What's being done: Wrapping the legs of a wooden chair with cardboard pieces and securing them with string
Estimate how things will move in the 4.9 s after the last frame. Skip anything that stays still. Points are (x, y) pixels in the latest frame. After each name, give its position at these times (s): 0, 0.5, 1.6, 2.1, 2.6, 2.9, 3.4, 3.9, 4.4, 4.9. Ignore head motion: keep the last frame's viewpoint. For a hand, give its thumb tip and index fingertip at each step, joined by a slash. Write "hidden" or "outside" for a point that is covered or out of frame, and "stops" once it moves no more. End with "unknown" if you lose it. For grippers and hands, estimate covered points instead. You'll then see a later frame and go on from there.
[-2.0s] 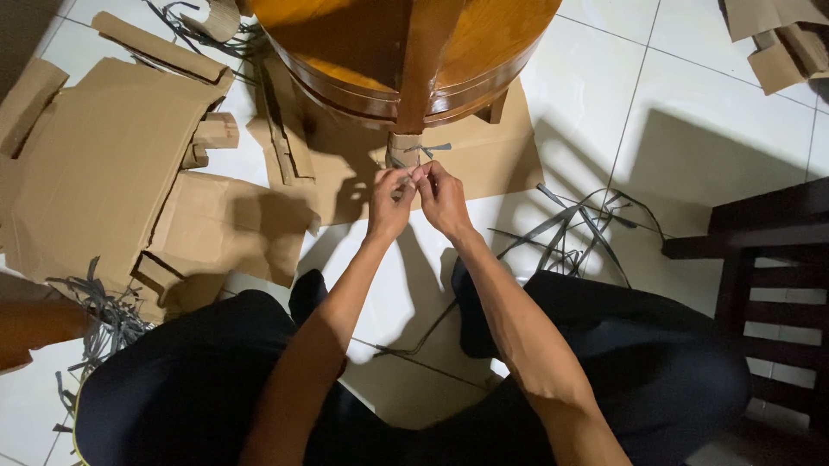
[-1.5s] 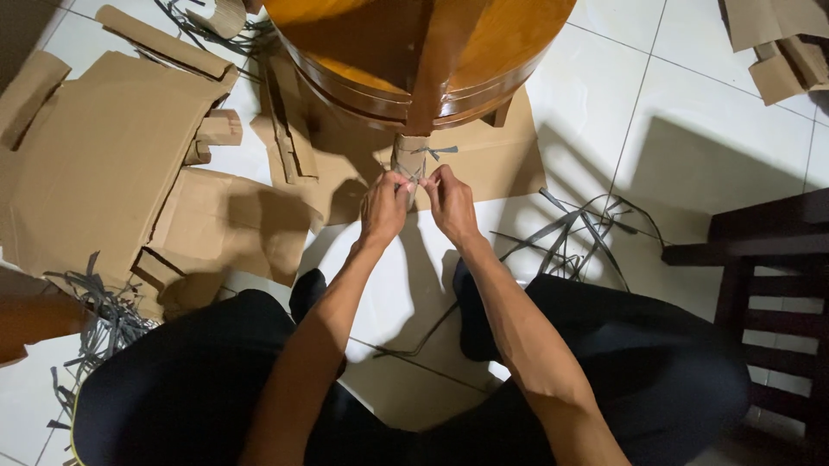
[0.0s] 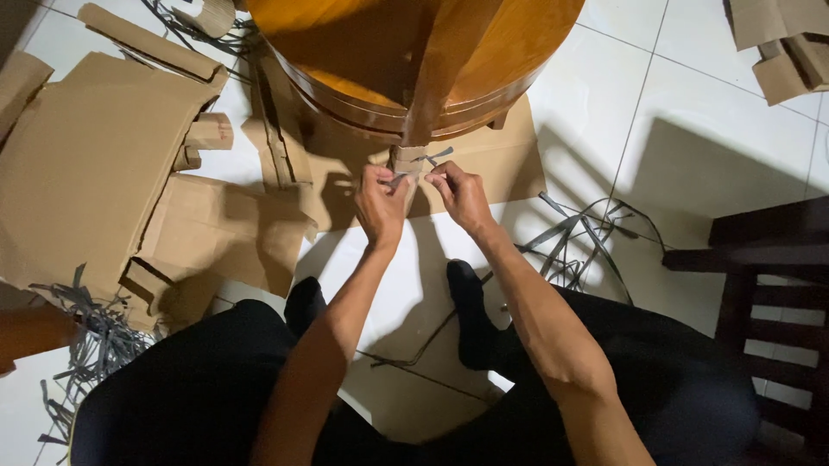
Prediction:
short gray plastic string: (409, 175) (409, 175) (417, 179) (420, 170) (423, 179) (429, 178) (429, 178) (420, 186) (417, 175) (416, 177)
left hand: (408, 182)/(389, 176) (397, 186)/(393, 178) (408, 188)/(407, 189) (413, 179)/(409, 179) (418, 178)/(414, 175) (415, 174)/(409, 173) (420, 179)/(410, 175) (411, 179)/(408, 177) (406, 184)/(405, 182) (408, 189)/(406, 188)
right hand: (427, 178)/(431, 179) (431, 179)/(428, 177) (433, 168)/(434, 171) (435, 162)/(434, 167) (437, 174)/(434, 183) (423, 194)/(417, 204) (423, 184)/(421, 177) (417, 189)/(417, 202) (438, 178)/(425, 176) (434, 166)/(426, 168)

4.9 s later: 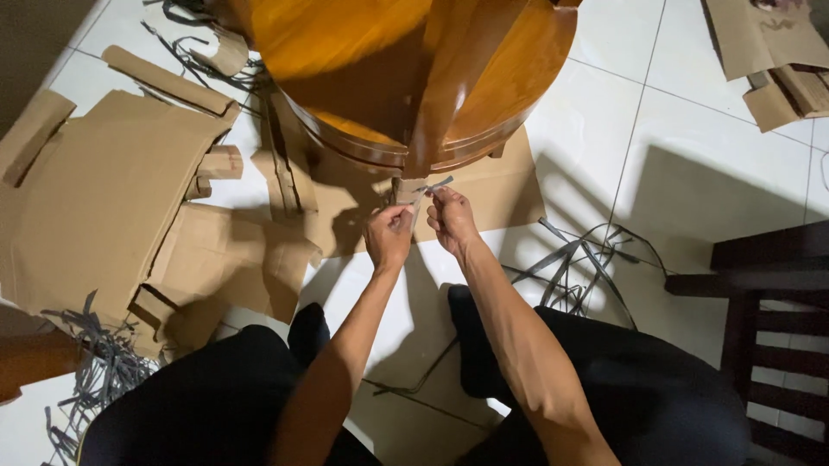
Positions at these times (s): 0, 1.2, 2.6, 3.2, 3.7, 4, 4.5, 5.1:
left hand: (410, 213)/(409, 212) (419, 196)/(421, 200) (421, 200)/(422, 207) (420, 201)/(419, 202) (421, 207)/(416, 205) (421, 208)/(415, 204) (420, 208)/(416, 208) (409, 213)/(406, 210)
right hand: (435, 192)/(427, 193) (427, 212)/(422, 217) (427, 208)/(427, 213) (428, 203)/(423, 204) (428, 198)/(425, 208) (427, 200)/(425, 209) (427, 200)/(428, 208) (435, 193)/(432, 196)

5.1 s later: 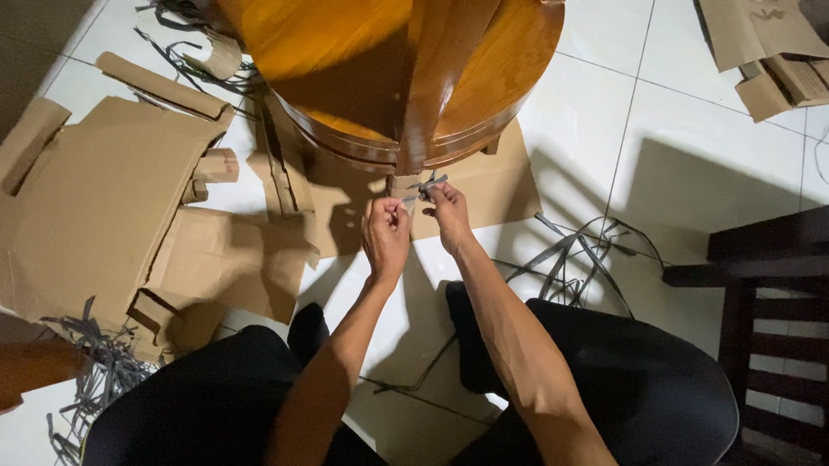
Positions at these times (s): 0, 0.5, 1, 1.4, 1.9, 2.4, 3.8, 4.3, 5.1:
thin gray plastic string: hidden hidden hidden hidden hidden hidden (82, 326) (280, 287) (445, 260)
left hand: (402, 209)/(399, 207) (403, 204)/(400, 202) (424, 273)/(422, 269) (379, 300)/(378, 295) (284, 323)/(283, 320) (287, 345)/(281, 344) (122, 325)/(108, 333) (282, 277)/(282, 266) outside/(513, 436)
right hand: (428, 189)/(425, 192) (429, 182)/(425, 185) (449, 270)/(448, 272) (417, 267)/(417, 267) (322, 314)/(314, 315) (344, 298)/(342, 281) (283, 318)/(272, 317) (287, 313)/(285, 292) (466, 260)/(465, 255)

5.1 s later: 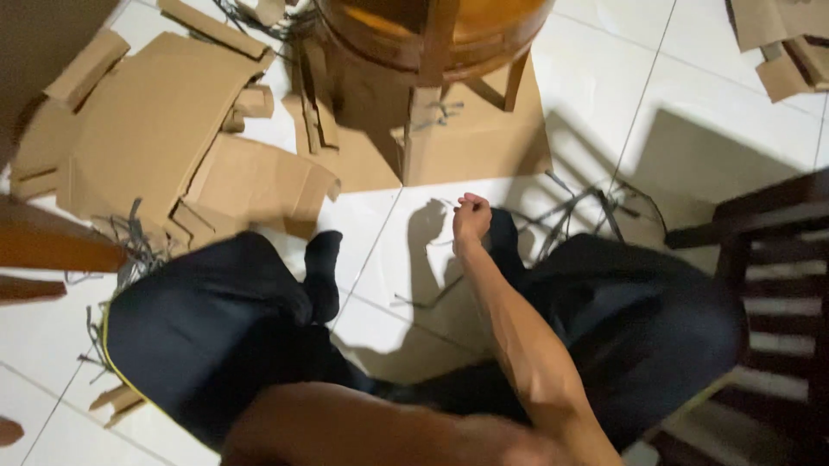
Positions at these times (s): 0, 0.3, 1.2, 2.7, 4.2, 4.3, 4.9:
thin gray plastic string: (449, 205) (451, 169) (414, 178) (422, 169) (442, 173) stops
left hand: (476, 366)/(483, 256) (466, 190)/(465, 186) (409, 165)/(405, 160) (420, 173)/(419, 178) (429, 168)/(429, 174) (431, 168)/(430, 174) (434, 177)/(433, 179)
right hand: (470, 205)/(469, 200) (440, 192)/(453, 175) (412, 177)/(421, 174) (431, 184)/(426, 188) (461, 169)/(453, 178) (461, 171)/(453, 181) (460, 165)/(454, 171)

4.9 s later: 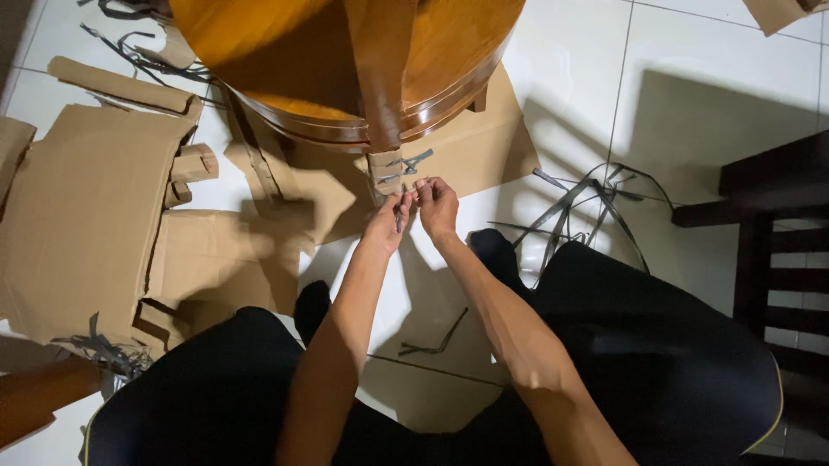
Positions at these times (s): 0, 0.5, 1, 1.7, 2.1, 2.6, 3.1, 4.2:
thin gray plastic string: (408, 190) (397, 196) (394, 198) (402, 196) (399, 207) (398, 194) stops
left hand: (399, 194)/(398, 197) (395, 197)/(392, 195) (395, 198)/(394, 196) (399, 204)/(395, 203) (385, 210)/(386, 209) (389, 200)/(385, 200) (396, 198)/(392, 197) (400, 194)/(395, 198)
right hand: (422, 182)/(417, 190) (403, 197)/(403, 200) (395, 199)/(401, 201) (423, 189)/(415, 195) (418, 169)/(409, 173) (415, 165)/(409, 173) (401, 168)/(399, 169) (395, 190)/(399, 190)

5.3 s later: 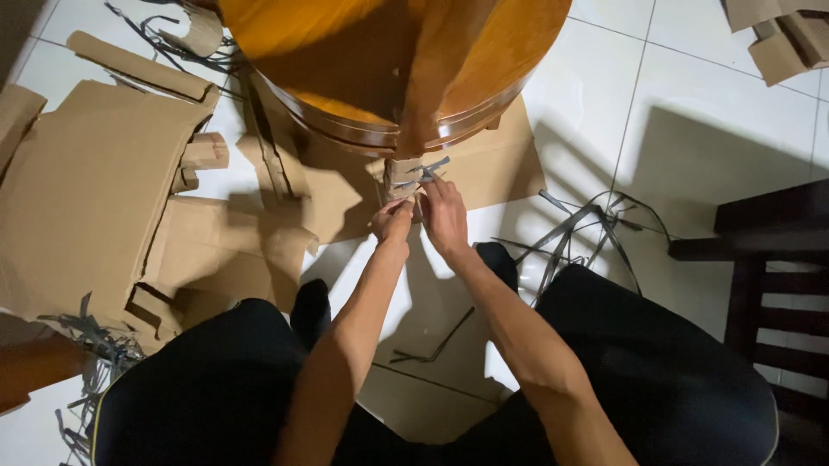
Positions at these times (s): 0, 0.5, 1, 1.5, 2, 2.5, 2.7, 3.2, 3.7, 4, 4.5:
right hand: (420, 197)/(418, 188) (427, 188)/(427, 187) (427, 197)/(428, 205) (424, 214)/(422, 218) (422, 205)/(423, 204) (413, 198)/(414, 200) (414, 199)/(414, 199) (418, 206)/(409, 201) (418, 202)/(412, 200) (418, 197)/(413, 197) (420, 200)/(418, 203)

